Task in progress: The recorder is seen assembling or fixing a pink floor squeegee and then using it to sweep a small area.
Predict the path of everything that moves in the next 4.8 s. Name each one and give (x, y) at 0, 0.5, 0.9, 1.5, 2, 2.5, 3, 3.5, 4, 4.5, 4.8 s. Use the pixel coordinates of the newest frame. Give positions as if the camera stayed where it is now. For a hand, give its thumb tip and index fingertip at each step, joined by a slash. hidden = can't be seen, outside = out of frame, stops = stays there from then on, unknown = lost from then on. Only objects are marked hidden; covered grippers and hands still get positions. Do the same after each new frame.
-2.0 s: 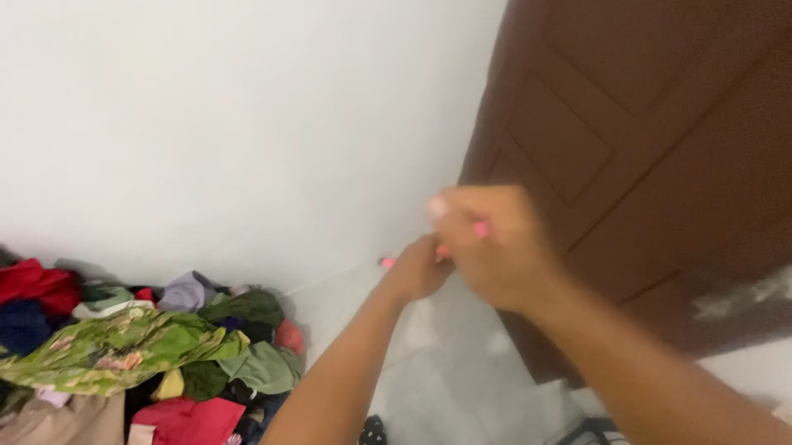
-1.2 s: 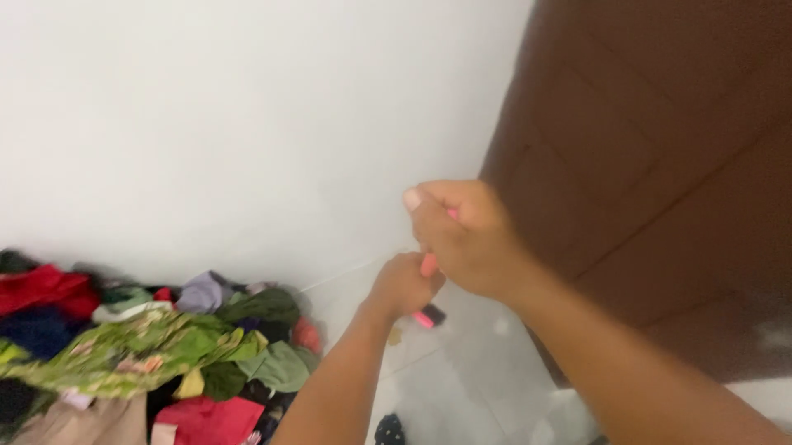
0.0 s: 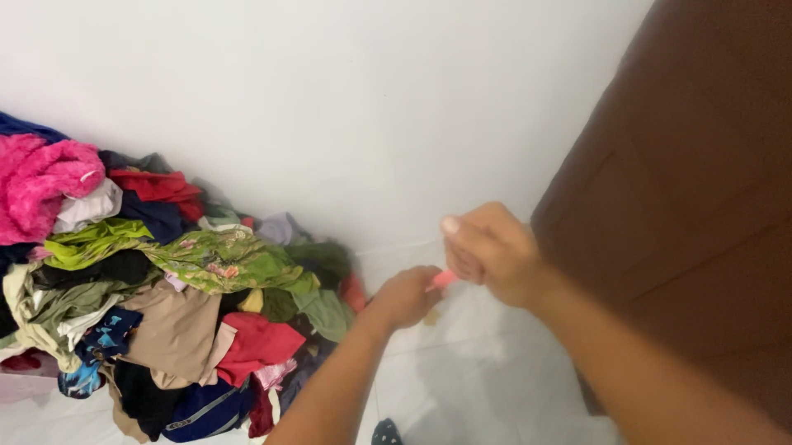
pink long-handled broom: (436, 283) (465, 262) (467, 287) (490, 264) (520, 288) (540, 245) (520, 269) (595, 283) (559, 249) (611, 279) (685, 273)
left hand: (443, 294)/(442, 279) (471, 270)/(470, 258) (484, 297)/(483, 286) (500, 272)/(490, 263) (529, 298)/(517, 292) (540, 258)/(528, 248) (527, 283)/(527, 273) (600, 299)/(592, 285) (568, 272)/(559, 245) (612, 295)/(606, 280) (678, 294)/(658, 281)
right hand: (451, 219)/(484, 268) (512, 226)/(536, 277) (479, 252)/(503, 295) (519, 214)/(545, 271) (554, 219)/(566, 268) (609, 191)/(614, 240) (548, 234)/(554, 263) (671, 175)/(667, 249) (605, 245)/(602, 262) (674, 214)/(667, 263) outside

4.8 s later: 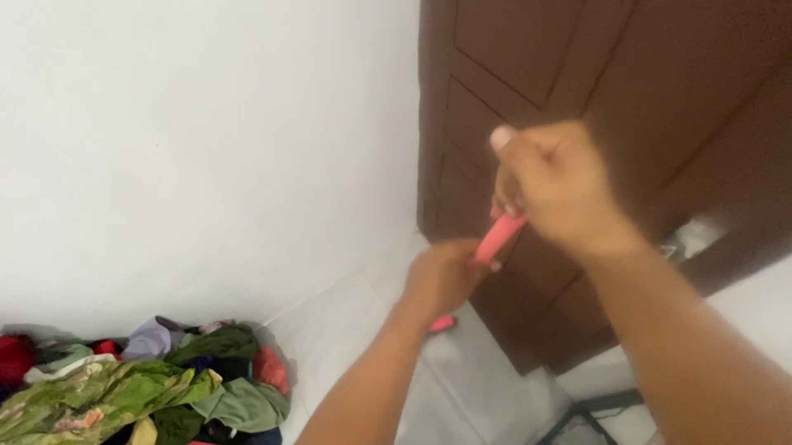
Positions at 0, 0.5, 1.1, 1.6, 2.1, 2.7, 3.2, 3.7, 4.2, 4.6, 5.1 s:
pink long-handled broom: (480, 255) (441, 242) (447, 273) (368, 322) (247, 363) (33, 381) (141, 380) (200, 434) (253, 434) (286, 380) (388, 274)
brown wooden door: (588, 136) (588, 136) (588, 136) (588, 136) (588, 136) (588, 136) (588, 136) (588, 136) (588, 136) (588, 136) (576, 157)
left hand: (496, 265)/(483, 257) (463, 261)/(455, 239) (471, 274)/(467, 262) (409, 287)/(424, 275) (316, 328)/(329, 318) (162, 325)/(178, 340) (203, 364)/(204, 342) (278, 397)/(274, 392) (325, 370)/(325, 334) (336, 342)/(337, 350) (410, 271)/(403, 291)
right hand: (501, 135)/(515, 195) (456, 227)/(458, 239) (444, 192)/(455, 245) (293, 244)/(318, 287) (115, 288)/(160, 336) outside (49, 368)/(101, 393) (49, 391)/outside (154, 417)/(204, 439) (187, 312)/(235, 363) (733, 210)/outside

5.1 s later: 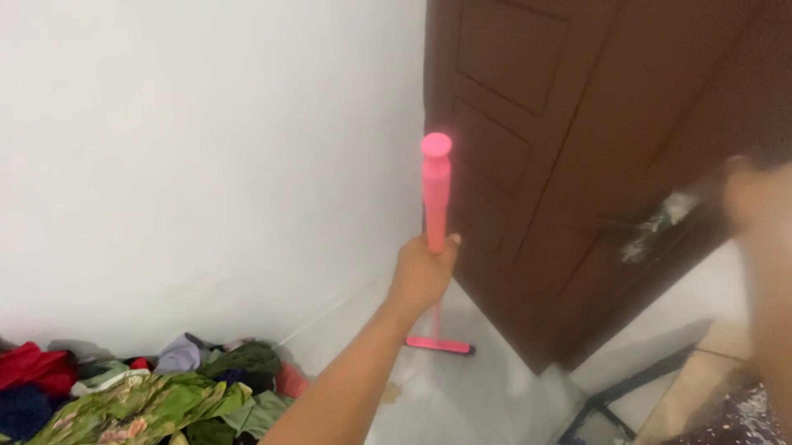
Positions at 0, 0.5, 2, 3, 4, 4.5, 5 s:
pink long-handled broom: (436, 241) (463, 248) (195, 331) (181, 289) (161, 256) (140, 261) (133, 276)
brown wooden door: (575, 161) (581, 161) (365, 168) (326, 158) (324, 124) (326, 125) (312, 119)
left hand: (455, 235)/(448, 256) (485, 243)/(476, 267) (208, 296)/(218, 341) (195, 285)/(193, 281) (171, 254)/(171, 253) (146, 257)/(148, 253) (141, 271)/(142, 267)
right hand: (714, 169)/(762, 150) (719, 167)/(769, 167) (334, 272)/(345, 249) (251, 261)/(237, 212) (189, 197)/(190, 148) (179, 183)/(186, 135) (166, 181)/(178, 135)

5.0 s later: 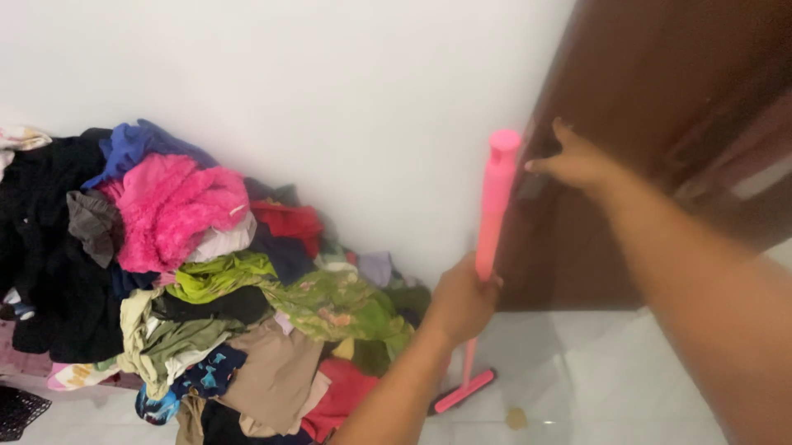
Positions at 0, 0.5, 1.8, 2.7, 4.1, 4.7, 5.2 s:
pink long-handled broom: (483, 274) (561, 316) outside outside outside outside outside
brown wooden door: (656, 142) (649, 189) stops
left hand: (497, 279)/(491, 268) (561, 313)/(557, 309) outside outside outside outside outside
right hand: (529, 168)/(565, 120) (743, 186)/(660, 238) outside outside outside outside outside

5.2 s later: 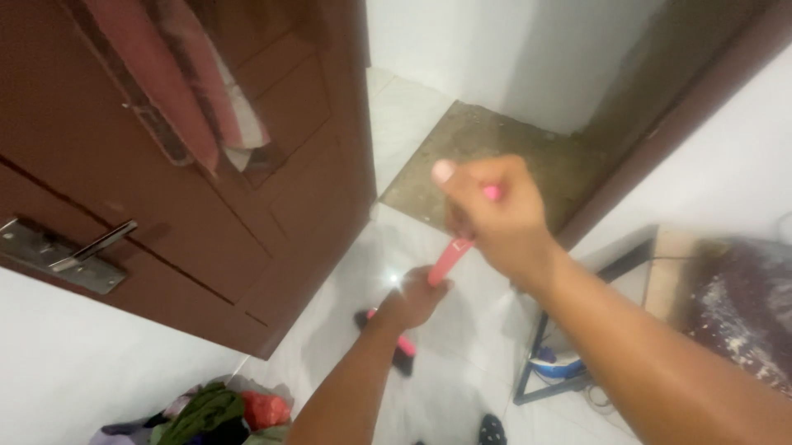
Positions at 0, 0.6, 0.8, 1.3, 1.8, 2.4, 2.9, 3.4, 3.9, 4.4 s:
pink long-handled broom: (434, 278) (412, 278) (423, 263) (504, 200) (475, 250) (582, 218) (710, 276) (782, 301) (688, 287) (581, 266)
left hand: (449, 282)/(442, 283) (420, 293)/(411, 293) (430, 277)/(420, 283) (501, 222)/(490, 225) (478, 271)/(462, 278) (564, 240)/(556, 237) (718, 294)/(697, 283) outside/(774, 309) (707, 302)/(684, 292) (593, 279)/(580, 274)
right hand: (445, 166)/(469, 224) (459, 136)/(475, 165) (452, 140)/(470, 180) (584, 9)/(600, 61) (511, 118)/(534, 155) outside/(679, 76) outside/(738, 350) outside outside unknown

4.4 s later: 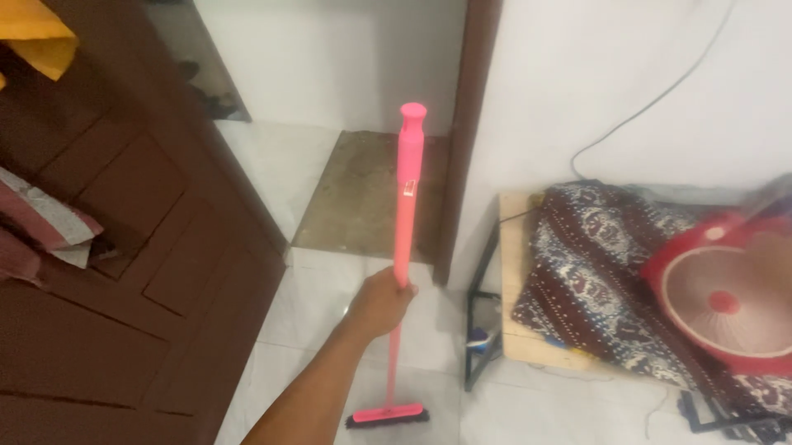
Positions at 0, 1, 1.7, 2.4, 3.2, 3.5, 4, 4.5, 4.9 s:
pink long-handled broom: (401, 278) (285, 298) (358, 188) (411, 177) (425, 156) (421, 143) (431, 148) (417, 145) (406, 151)
left hand: (413, 287)/(405, 286) (303, 322)/(297, 309) (381, 212)/(381, 196) (426, 208)/(423, 204) (443, 195)/(438, 195) (441, 176)/(435, 178) (454, 179)/(438, 189) (431, 177)/(426, 181) (421, 181)/(418, 177)

